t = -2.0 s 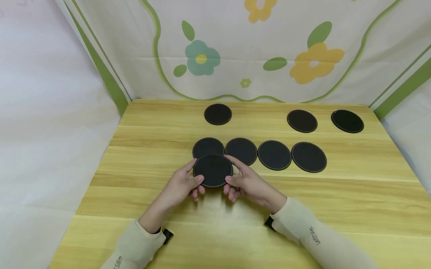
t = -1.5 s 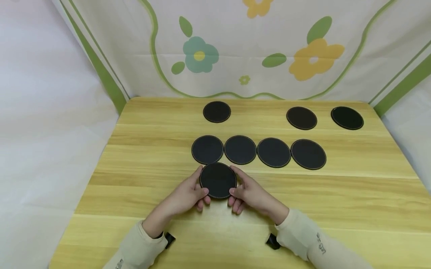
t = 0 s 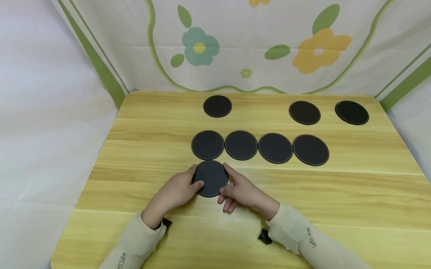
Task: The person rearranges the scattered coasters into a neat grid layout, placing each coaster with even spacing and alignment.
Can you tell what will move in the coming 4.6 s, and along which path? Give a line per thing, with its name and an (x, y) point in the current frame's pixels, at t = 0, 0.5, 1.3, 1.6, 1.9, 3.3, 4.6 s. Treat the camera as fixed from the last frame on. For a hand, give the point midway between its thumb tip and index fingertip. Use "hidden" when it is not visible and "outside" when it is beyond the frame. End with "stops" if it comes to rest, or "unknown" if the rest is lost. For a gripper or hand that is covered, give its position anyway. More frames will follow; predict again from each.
round black coaster: (218, 106) (218, 106) (218, 106) (218, 106) (218, 106) (218, 106) (217, 94)
right hand: (221, 177) (220, 178) (218, 179) (220, 174) (231, 156) (235, 104) (228, 89)

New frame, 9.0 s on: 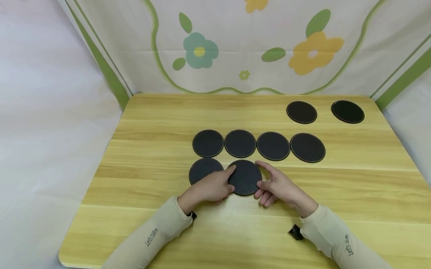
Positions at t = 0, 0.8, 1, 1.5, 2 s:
left hand: (236, 177) (243, 184) (243, 183) (250, 176) (275, 137)
right hand: (257, 174) (258, 173) (258, 173) (257, 170) (281, 136)

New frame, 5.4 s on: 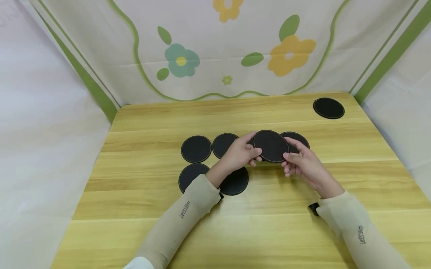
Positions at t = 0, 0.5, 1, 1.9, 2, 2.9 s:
round black coaster: (271, 146) (273, 162) (271, 173) (269, 178) stops
left hand: (261, 141) (261, 157) (260, 170) (265, 181) (264, 181) (276, 182)
right hand: (285, 147) (287, 162) (285, 171) (283, 175) stops

